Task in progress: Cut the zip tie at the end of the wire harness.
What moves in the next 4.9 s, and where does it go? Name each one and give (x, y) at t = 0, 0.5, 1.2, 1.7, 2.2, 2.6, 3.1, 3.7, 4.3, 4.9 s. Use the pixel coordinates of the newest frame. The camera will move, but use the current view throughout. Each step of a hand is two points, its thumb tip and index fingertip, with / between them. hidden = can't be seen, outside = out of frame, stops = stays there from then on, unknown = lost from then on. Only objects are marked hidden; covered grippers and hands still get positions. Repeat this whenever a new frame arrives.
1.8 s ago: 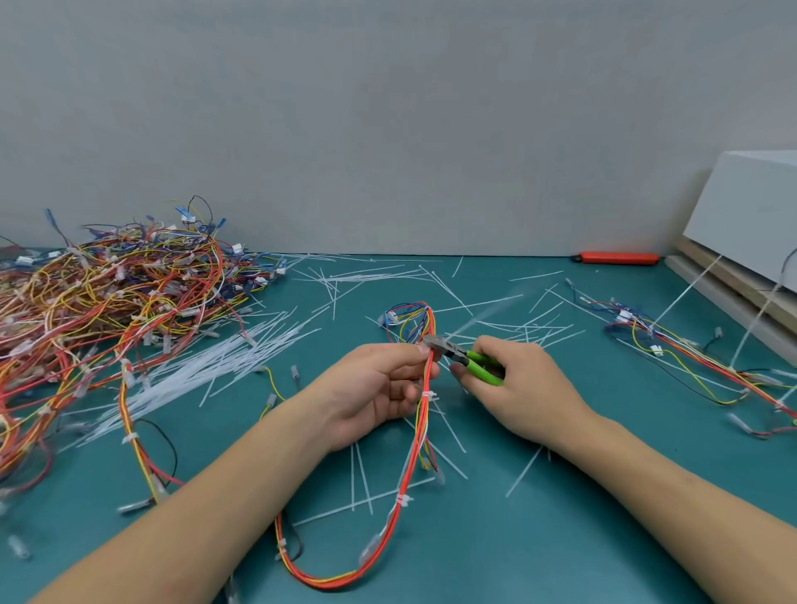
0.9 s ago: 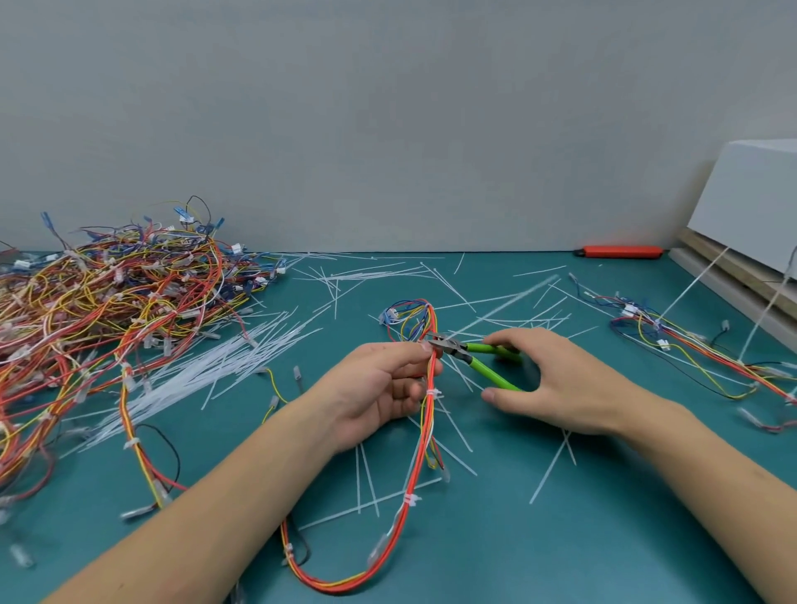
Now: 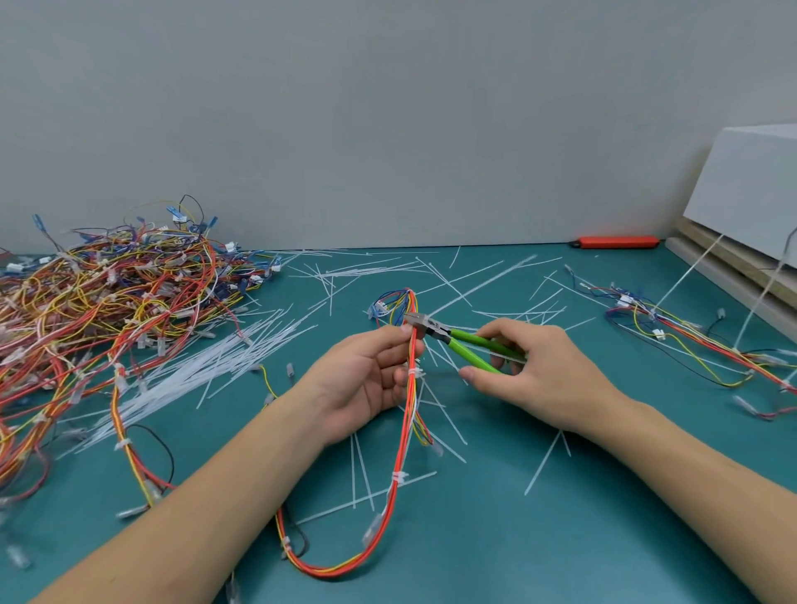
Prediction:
green-handled cutting pliers: (455, 338) (452, 333) (450, 340) (452, 346) (443, 334) (440, 333) (438, 334) (440, 335) (447, 337) (446, 337)
red and yellow wire harness: (407, 418) (408, 417) (409, 419) (412, 422) (389, 409) (389, 405) (388, 403) (392, 406) stops
left hand: (417, 333)/(426, 340) (417, 333)/(426, 341) (416, 336)/(423, 343) (418, 337)/(425, 344) (407, 331)/(409, 341) (404, 329)/(406, 337) (402, 327)/(404, 337) (405, 328)/(409, 338) (408, 334)/(418, 342) (408, 334)/(414, 340)
right hand: (466, 372)/(474, 347) (458, 375)/(469, 322) (457, 386)/(462, 328) (488, 421)/(478, 329) (478, 392)/(469, 330) stops

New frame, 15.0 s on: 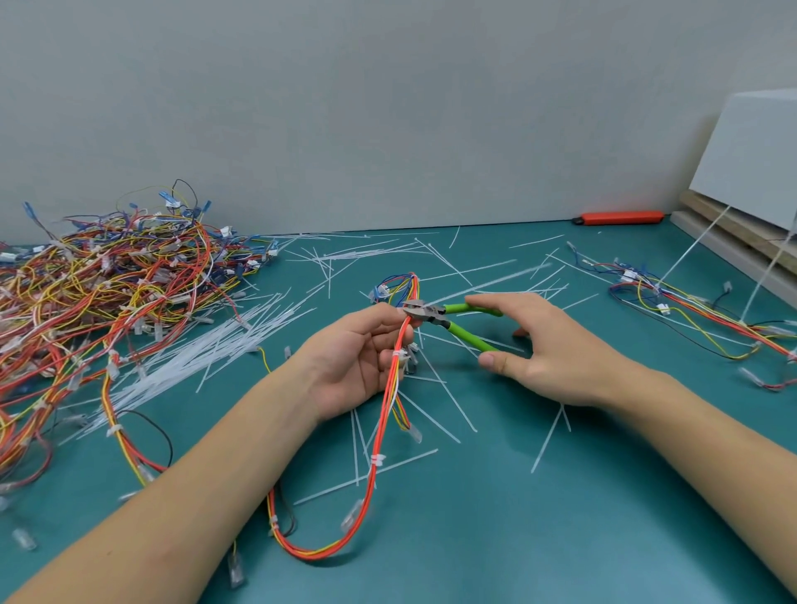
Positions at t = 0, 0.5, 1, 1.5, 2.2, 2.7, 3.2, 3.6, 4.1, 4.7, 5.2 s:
right hand: (479, 358)/(466, 297) (480, 357)/(467, 305) (482, 356)/(470, 318) (480, 356)/(467, 300) (482, 353)/(468, 300) (479, 355)/(466, 304) (478, 352)/(467, 319) (473, 360)/(464, 309) (479, 351)/(464, 300) (467, 369)/(466, 318) (476, 355)/(469, 315)

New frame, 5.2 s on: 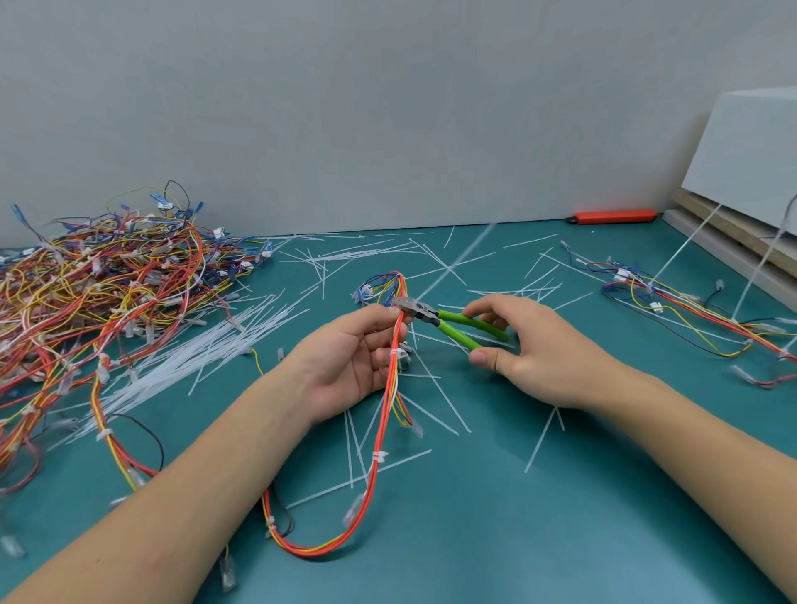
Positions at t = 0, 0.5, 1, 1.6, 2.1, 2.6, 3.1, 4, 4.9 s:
right hand: (470, 354)/(463, 315) (474, 348)/(463, 315) (466, 357)/(457, 311) (461, 367)/(453, 312) (469, 350)/(459, 299) (465, 354)/(459, 319) (460, 359)/(458, 323) (467, 355)/(461, 305) (465, 355)/(455, 314)

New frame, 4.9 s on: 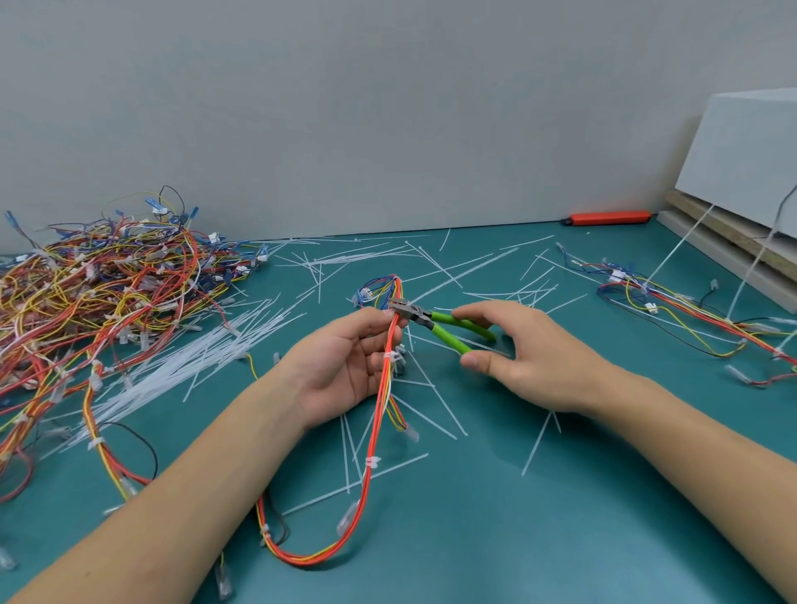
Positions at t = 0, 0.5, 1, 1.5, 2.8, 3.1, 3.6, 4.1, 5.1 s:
right hand: (462, 358)/(451, 317) (473, 350)/(459, 304) (462, 366)/(458, 309) (459, 366)/(453, 332) (472, 354)/(458, 315) (470, 355)/(454, 307) (471, 354)/(459, 316) (466, 365)/(455, 318) (454, 374)/(452, 327)

